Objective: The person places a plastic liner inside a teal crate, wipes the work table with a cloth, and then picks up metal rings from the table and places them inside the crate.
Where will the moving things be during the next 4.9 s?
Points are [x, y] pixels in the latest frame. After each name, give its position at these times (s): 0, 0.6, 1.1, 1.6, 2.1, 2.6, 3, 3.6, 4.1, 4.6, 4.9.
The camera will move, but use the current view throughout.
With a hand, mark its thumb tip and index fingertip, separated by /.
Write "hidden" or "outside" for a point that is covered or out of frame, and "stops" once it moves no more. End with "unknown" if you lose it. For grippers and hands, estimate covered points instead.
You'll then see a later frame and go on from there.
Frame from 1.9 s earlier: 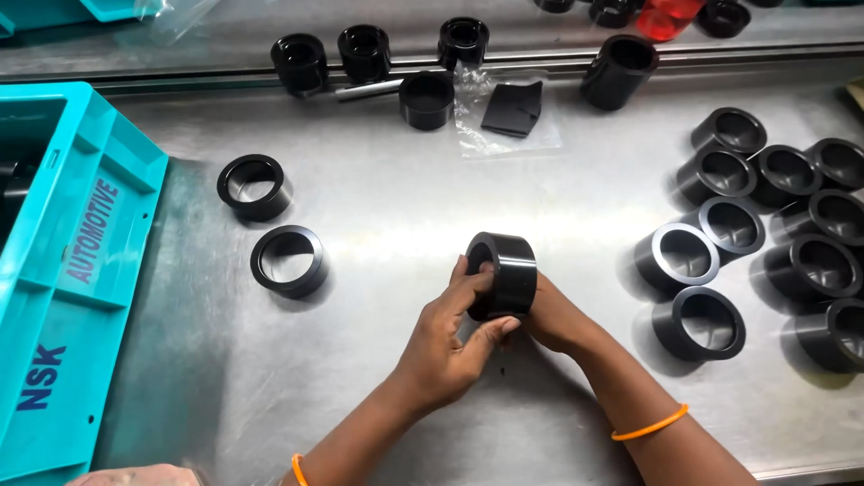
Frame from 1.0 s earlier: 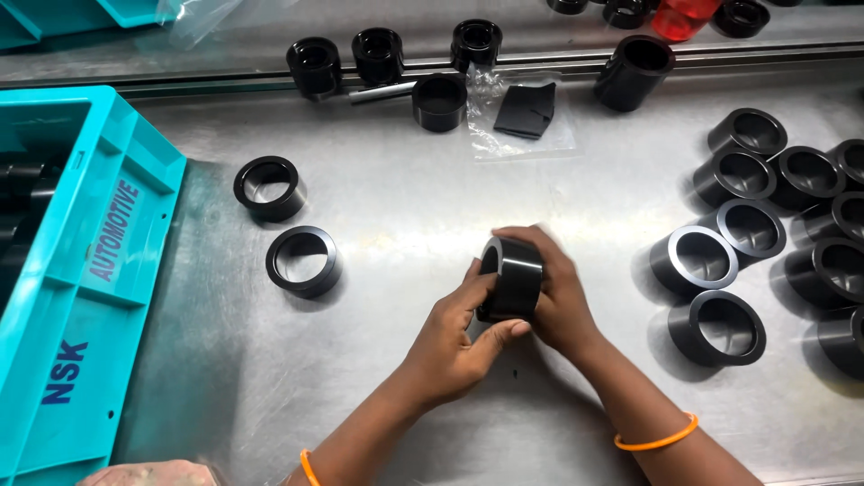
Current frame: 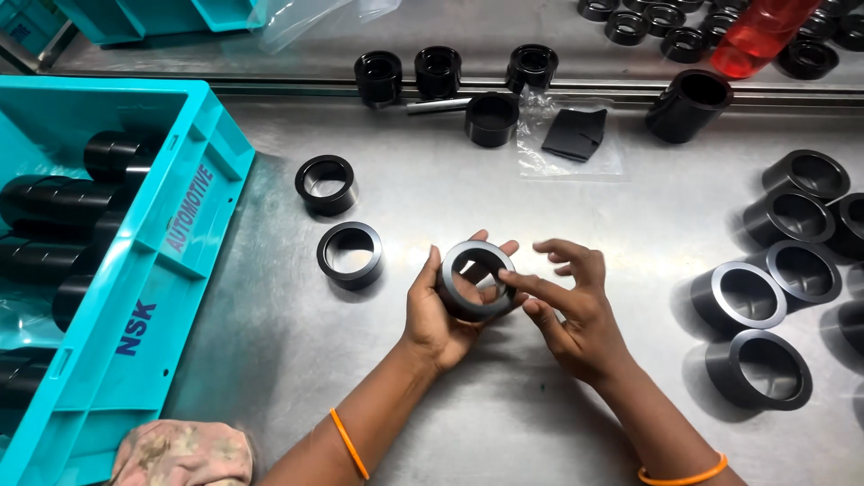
black metal ring: [477, 279] [448, 270] [357, 229] stops
black metal ring: [740, 298] [740, 298] [595, 240] [538, 275] [539, 272] [498, 266] [465, 280] [451, 291] [345, 295] stops
black metal ring: [760, 370] [760, 370] [760, 370] [760, 370] [760, 370] [760, 370] [760, 370] [661, 346] [584, 328] [512, 288] [515, 286]
left hand: [425, 247]/[481, 234] [476, 293]/[437, 188] [431, 240]/[410, 202] [541, 319]/[549, 298] [542, 321]/[549, 303] [464, 254]/[497, 262] [416, 249]/[466, 234] [492, 299]/[471, 246] [470, 290]/[470, 269] [521, 326]/[527, 295] [522, 327]/[530, 299]
right hand: [519, 310]/[502, 280] [613, 259]/[630, 246] [588, 256]/[581, 221] [523, 283]/[512, 272] [526, 296]/[526, 250] [509, 283]/[503, 262] [503, 336]/[489, 298] [650, 323]/[662, 318] [607, 316]/[592, 285] [513, 296]/[506, 279] [515, 296]/[506, 276]

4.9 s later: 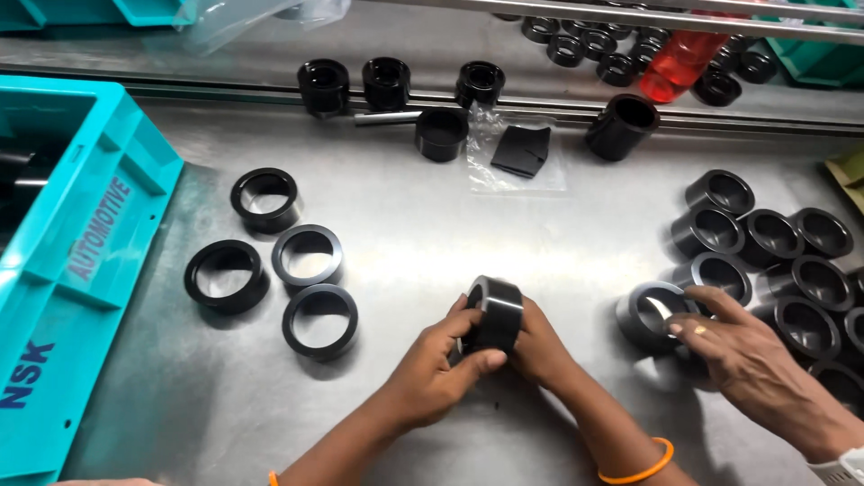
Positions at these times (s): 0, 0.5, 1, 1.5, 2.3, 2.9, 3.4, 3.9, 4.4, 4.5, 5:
black metal ring: [494, 315] [501, 312] [456, 312] [462, 339] [401, 294] [388, 311] stops
black metal ring: [655, 316] [655, 316] [655, 316] [655, 316] [576, 290] [526, 326] [519, 316] [477, 308] [487, 342] [484, 352] [470, 278]
black metal ring: hidden [754, 356] [754, 356] [754, 356] [754, 356] [754, 356] [754, 356] [754, 356] [754, 356] [754, 356] [615, 308]
left hand: [502, 357]/[507, 327] [495, 340]/[504, 331] [389, 278]/[450, 264] [448, 323]/[425, 240] [481, 304]/[440, 247] [536, 370]/[536, 343] [530, 366]/[530, 340] [425, 284]/[475, 291] [417, 287]/[465, 274] [436, 297]/[446, 267] [487, 291]/[475, 203]
right hand: [488, 323]/[478, 302] [509, 305]/[497, 283] [469, 361]/[454, 316] [503, 379]/[483, 370] [578, 288]/[569, 244] [510, 313]/[502, 282] [507, 320]/[496, 311] [488, 326]/[489, 272] [496, 382]/[468, 315] [518, 415]/[463, 362] [586, 310]/[597, 280]

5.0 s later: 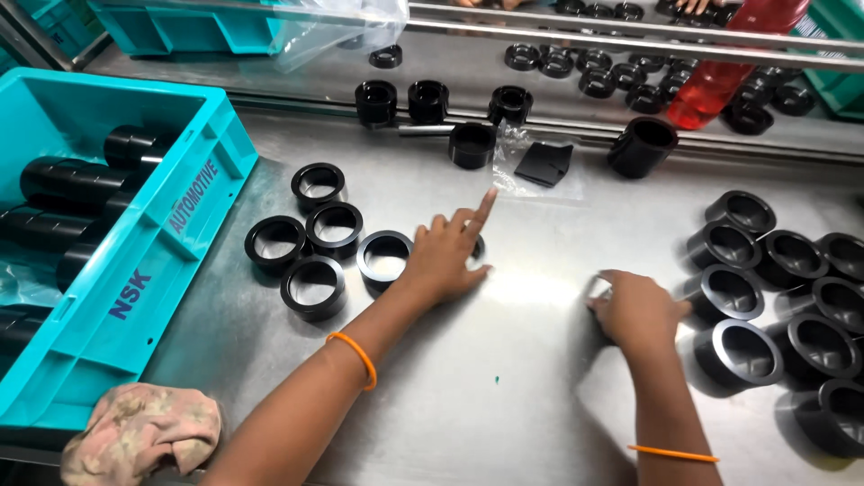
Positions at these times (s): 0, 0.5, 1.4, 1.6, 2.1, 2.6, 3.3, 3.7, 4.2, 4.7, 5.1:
black metal ring: [467, 246] [420, 232] stops
black metal ring: [610, 300] [526, 305] [525, 303] [521, 307] [470, 287] [464, 300] [434, 273] stops
black metal ring: hidden hidden [647, 306] [647, 306] [647, 306] [647, 306] [546, 276] [515, 300] [511, 297] [497, 281] [461, 283]
left hand: [491, 274]/[485, 193] [504, 281]/[522, 304] [536, 348]/[543, 338] [530, 340]/[537, 332] [425, 255]/[476, 255] [459, 269]/[458, 238] [478, 294]/[454, 238] [525, 339]/[531, 319] [518, 336]/[522, 320] [495, 302]/[509, 301] [422, 256]/[474, 258]
right hand: [586, 303]/[600, 277] [542, 298]/[522, 263] [515, 316]/[508, 296] [513, 321]/[518, 274] [482, 339]/[478, 296] [490, 384]/[455, 349] [555, 279]/[544, 253] [514, 305]/[502, 284] [512, 309]/[504, 291] [517, 298]/[504, 270] [476, 323]/[475, 279]

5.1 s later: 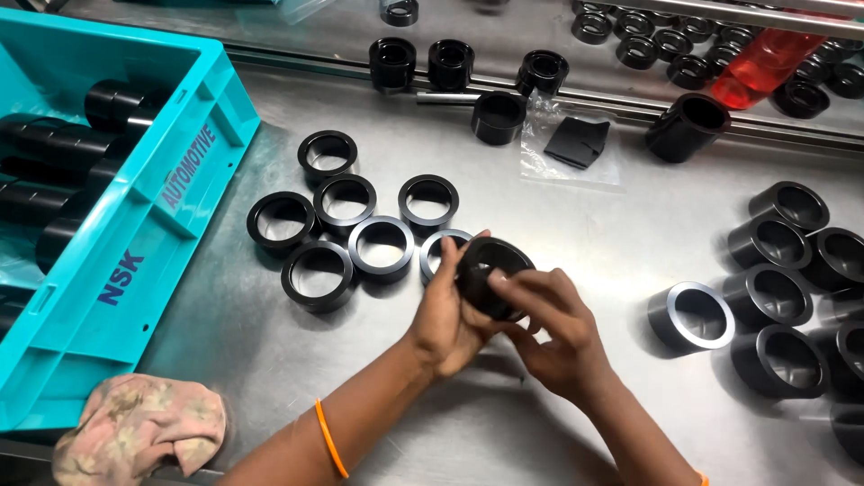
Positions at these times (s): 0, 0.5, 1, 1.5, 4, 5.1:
black metal ring: [493, 277] [501, 283] [480, 254] [501, 269] hidden hidden
left hand: [441, 238]/[499, 241] [475, 262]/[473, 211] [513, 287]/[507, 236] [523, 266]/[516, 209] [55, 289]/outside [43, 279]/outside
right hand: [503, 318]/[505, 269] [509, 380]/[467, 320] [541, 317]/[533, 299] [548, 302]/[547, 284] [211, 89]/[222, 53] [11, 390]/[30, 378]

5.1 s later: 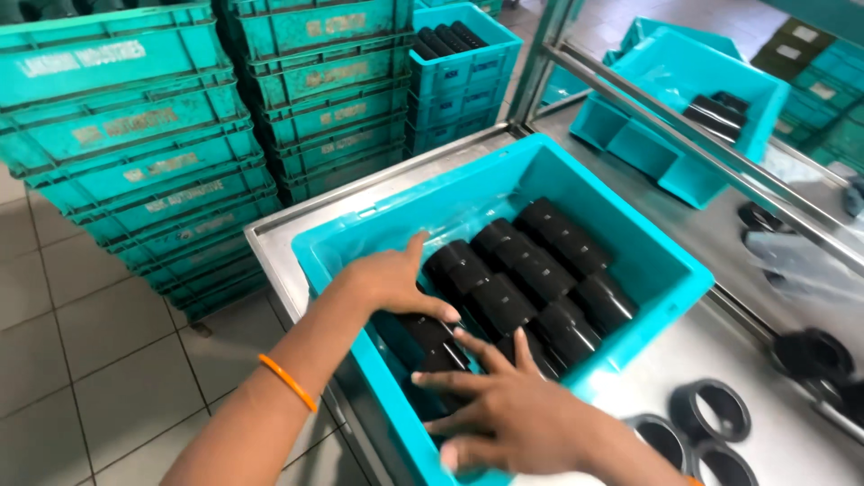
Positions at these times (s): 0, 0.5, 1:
left hand: [448, 322]/[416, 230] [429, 333]/[436, 232] [456, 349]/[453, 243]
right hand: [447, 464]/[427, 428] [577, 414]/[572, 384] outside

